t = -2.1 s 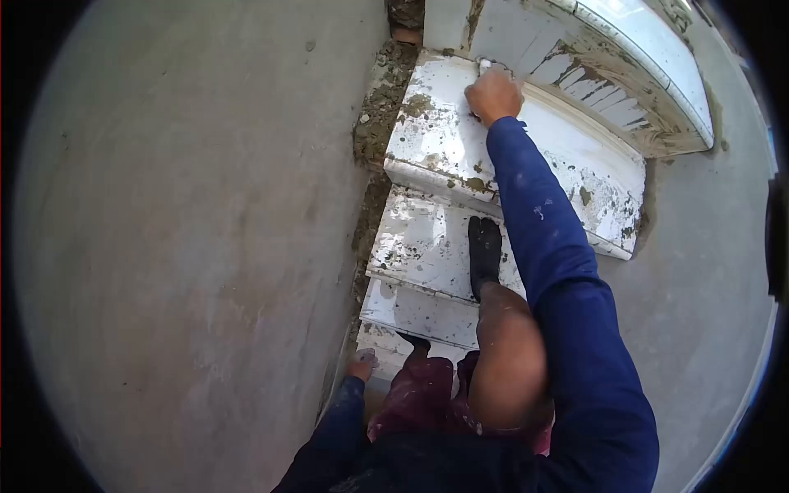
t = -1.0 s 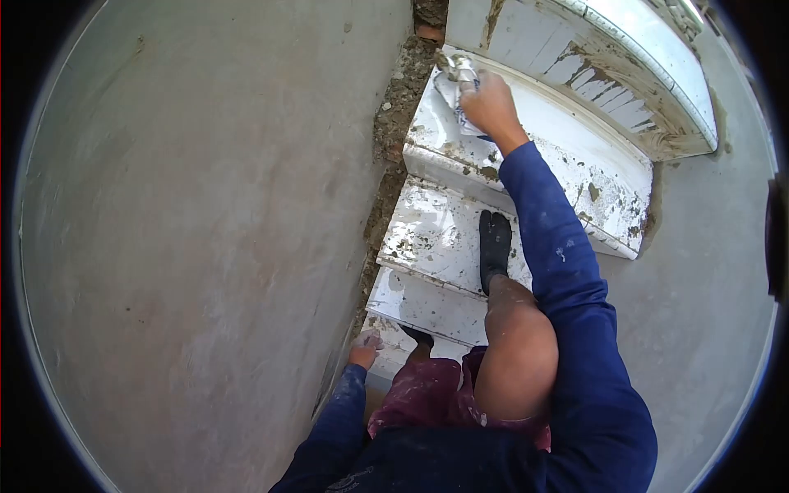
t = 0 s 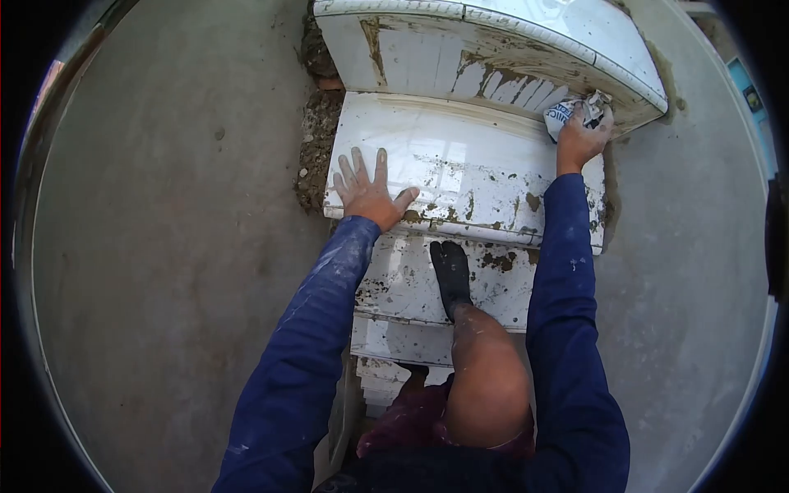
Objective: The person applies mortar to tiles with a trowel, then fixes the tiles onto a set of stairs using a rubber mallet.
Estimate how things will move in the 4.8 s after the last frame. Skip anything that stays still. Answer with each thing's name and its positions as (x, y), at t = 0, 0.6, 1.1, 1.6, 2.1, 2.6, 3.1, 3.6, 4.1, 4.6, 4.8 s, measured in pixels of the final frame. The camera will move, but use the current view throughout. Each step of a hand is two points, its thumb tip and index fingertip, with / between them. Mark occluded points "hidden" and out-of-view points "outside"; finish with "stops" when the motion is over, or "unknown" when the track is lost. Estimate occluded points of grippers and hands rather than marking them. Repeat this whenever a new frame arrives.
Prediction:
crumpled white and blue bag scrap: (576, 115) (412, 57) (525, 132) (592, 159) (609, 225) (590, 214) (407, 188) (512, 174) (429, 206) (377, 201) (350, 200)
left hand: (413, 191)/(379, 151) (415, 192)/(378, 151) (416, 193)/(378, 151) (416, 192)/(378, 149) (416, 192)/(379, 150) (415, 190)/(379, 148) (314, 317)/(308, 287) (346, 391)/(345, 389) (341, 395)/(345, 392) (341, 393)/(346, 390) (348, 386)/(352, 382)
right hand: (576, 103)/(599, 103) (419, 60)/(434, 39) (534, 128)/(543, 112) (591, 175)/(587, 165) (615, 231)/(605, 210) (595, 213)/(603, 189) (427, 192)/(422, 158) (509, 189)/(520, 160) (434, 208)/(422, 179) (397, 216)/(372, 208) (381, 216)/(356, 208)

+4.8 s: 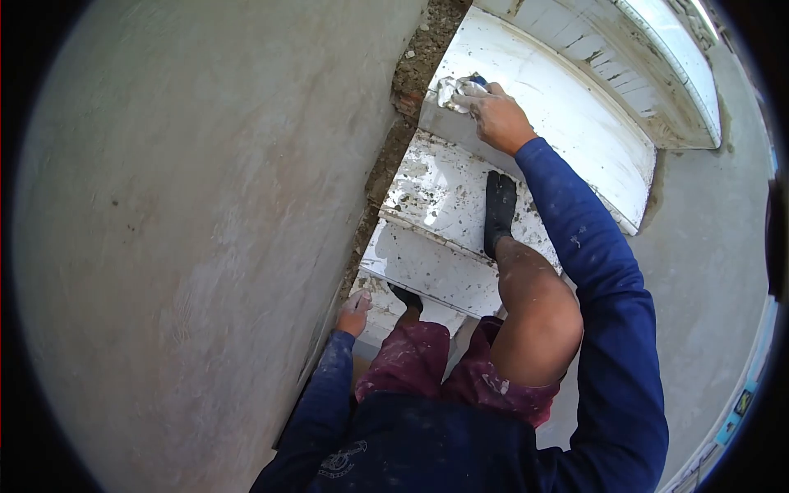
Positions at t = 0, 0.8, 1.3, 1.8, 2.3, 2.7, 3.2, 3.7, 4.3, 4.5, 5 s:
crumpled white and blue bag scrap: (460, 92) (624, 213) (490, 219) (528, 180) (607, 282) (582, 236) (554, 213) (529, 202) (566, 264) (548, 275) (624, 239)
left hand: (365, 294)/(367, 293) (401, 275)/(398, 268) (481, 202)/(474, 186) (491, 164)/(502, 162) (411, 263)/(406, 261) (457, 217)/(441, 181) (456, 228)/(445, 184) (462, 222)/(447, 187) stops
right hand: (485, 117)/(461, 102) (633, 212)/(638, 195) (509, 238)/(510, 188) (520, 196)/(551, 162) (603, 280)/(630, 273) (576, 238)/(593, 236) (554, 217)/(563, 213) (531, 212)/(540, 197) (563, 269)/(567, 263) (548, 282)/(558, 273) (619, 235)/(638, 247)

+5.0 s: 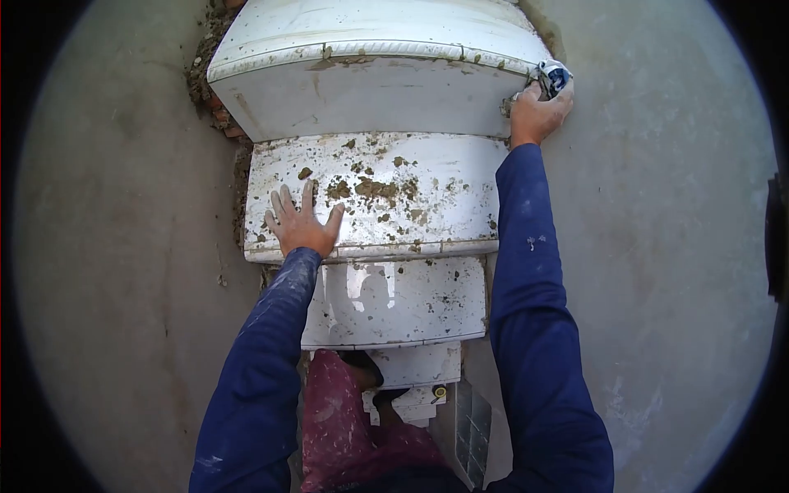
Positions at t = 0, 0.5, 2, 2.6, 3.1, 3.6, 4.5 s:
crumpled white and blue bag scrap: (546, 83) (466, 83) (542, 91) (529, 102) (482, 81) (433, 74) (329, 71)
right hand: (536, 83)/(569, 78) (485, 97)/(509, 78) (532, 98)/(556, 89) (530, 100)/(549, 92) (451, 75)/(474, 62) (430, 74)/(449, 62) (327, 76)/(343, 57)

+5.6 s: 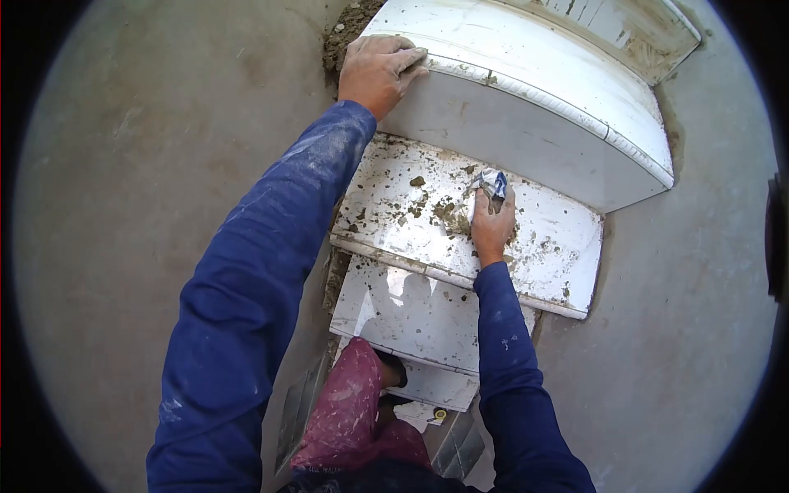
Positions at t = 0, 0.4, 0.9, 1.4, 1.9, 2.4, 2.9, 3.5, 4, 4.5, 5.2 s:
crumpled white and blue bag scrap: (488, 190) (478, 181) (474, 189) (470, 197) stops
narrow white tile trim strip: (429, 63) (429, 63) (429, 63) (429, 63) (429, 63) (419, 70) (403, 71) hidden hidden hidden hidden
left hand: (424, 70)/(421, 53) (424, 65)/(417, 53) (413, 63)/(406, 54) (422, 67)/(420, 53) (409, 54)/(413, 80) (407, 58)/(407, 77) (392, 63)/(391, 73) unknown
right hand: (481, 192)/(498, 180) (479, 179)/(505, 166) (419, 24)/(416, 44) (519, 205)/(519, 207) unknown

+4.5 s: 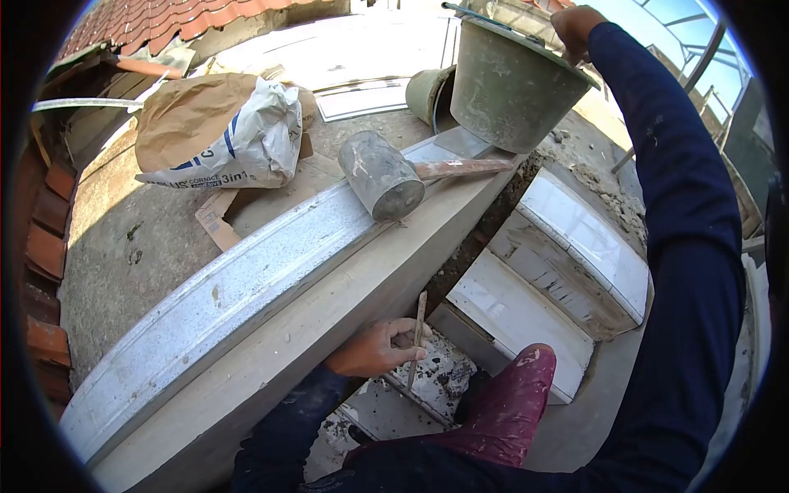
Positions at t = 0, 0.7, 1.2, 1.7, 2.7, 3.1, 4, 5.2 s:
narrow white tile trim strip: (417, 341) (415, 338) (417, 335) (418, 332) (448, 363) (443, 365) (440, 358) (451, 372)
steel trowel with wooden handle: (555, 47) (567, 47) hidden hidden (512, 329) (503, 336) (494, 369) (512, 345)
right hand: (570, 69)/(583, 53) (567, 50)/(582, 44) unknown

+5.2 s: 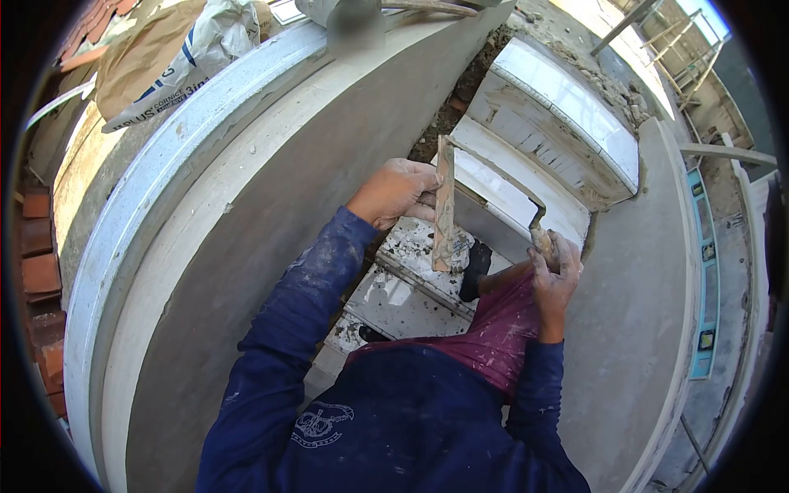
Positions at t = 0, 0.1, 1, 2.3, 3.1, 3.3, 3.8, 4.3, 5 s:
narrow white tile trim strip: (444, 203) (451, 202) (436, 169) (428, 223) (461, 197) (463, 184) stops
left hand: (439, 178)/(443, 184) (444, 172)/(450, 180) (424, 145)/(432, 146) (416, 210)/(424, 208) (447, 197)/(440, 195) (451, 176)/(428, 171) (444, 166)/(436, 163) stops
right hand: (533, 254)/(551, 235) (525, 250)/(543, 230) (546, 257)/(559, 236) outside (496, 218)/(494, 207) (492, 202)/(494, 198) stops

